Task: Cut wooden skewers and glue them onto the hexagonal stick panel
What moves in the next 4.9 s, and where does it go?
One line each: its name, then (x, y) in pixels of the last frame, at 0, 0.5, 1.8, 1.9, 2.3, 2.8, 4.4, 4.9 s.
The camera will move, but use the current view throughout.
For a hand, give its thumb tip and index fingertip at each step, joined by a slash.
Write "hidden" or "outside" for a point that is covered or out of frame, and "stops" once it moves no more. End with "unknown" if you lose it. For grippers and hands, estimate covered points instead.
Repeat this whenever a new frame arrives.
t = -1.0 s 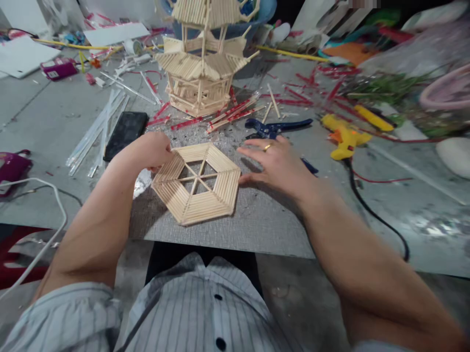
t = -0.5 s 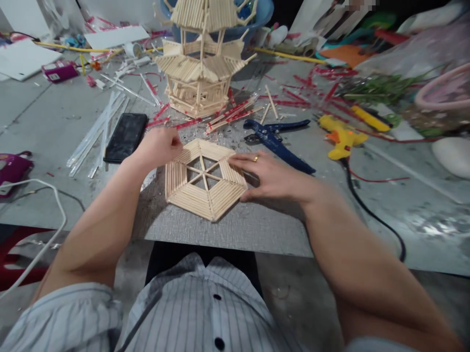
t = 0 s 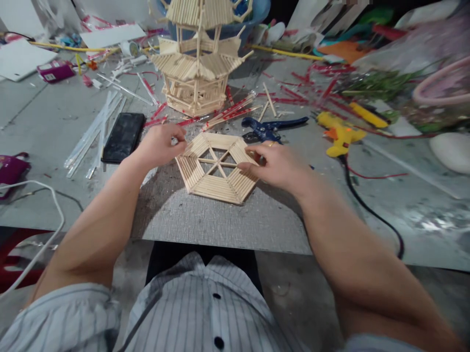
hexagonal stick panel: (218, 165) (217, 189) (218, 193) (218, 193) (217, 190) (212, 181) (205, 176) (205, 176)
short wooden skewer piece: hidden hidden hidden hidden hidden hidden (209, 180) (190, 151)
left hand: (184, 145)/(184, 146) (194, 174)/(192, 178) (212, 204)/(210, 208) (213, 205)/(211, 208) (212, 200)/(208, 205) (207, 192)/(205, 195) (206, 178)/(200, 183) (196, 143)/(196, 145)
right hand: (238, 164)/(243, 151) (231, 175)/(222, 160) (244, 214)/(221, 164) (244, 215)/(221, 164) (244, 212)/(224, 160) (238, 192)/(231, 147) (314, 115)/(309, 120) unknown

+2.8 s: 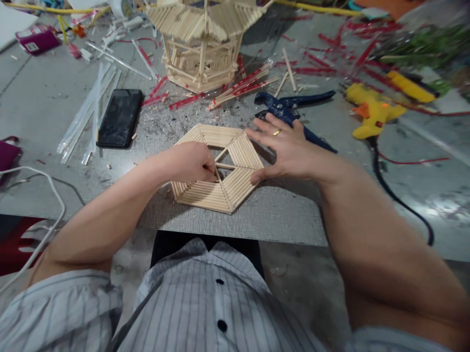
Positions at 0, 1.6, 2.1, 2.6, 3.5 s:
hexagonal stick panel: (217, 167) (209, 161) stops
yellow hot glue gun: (373, 111) hidden hidden hidden (320, 106)
short wooden skewer piece: hidden (214, 166) (192, 132) (189, 108) (197, 113)
left hand: (211, 179)/(209, 183) (210, 164)/(204, 169) (200, 123)/(200, 125) (196, 105)/(189, 109) (199, 107)/(192, 114)
right hand: (245, 178)/(239, 128) (345, 83)/(336, 92) unknown

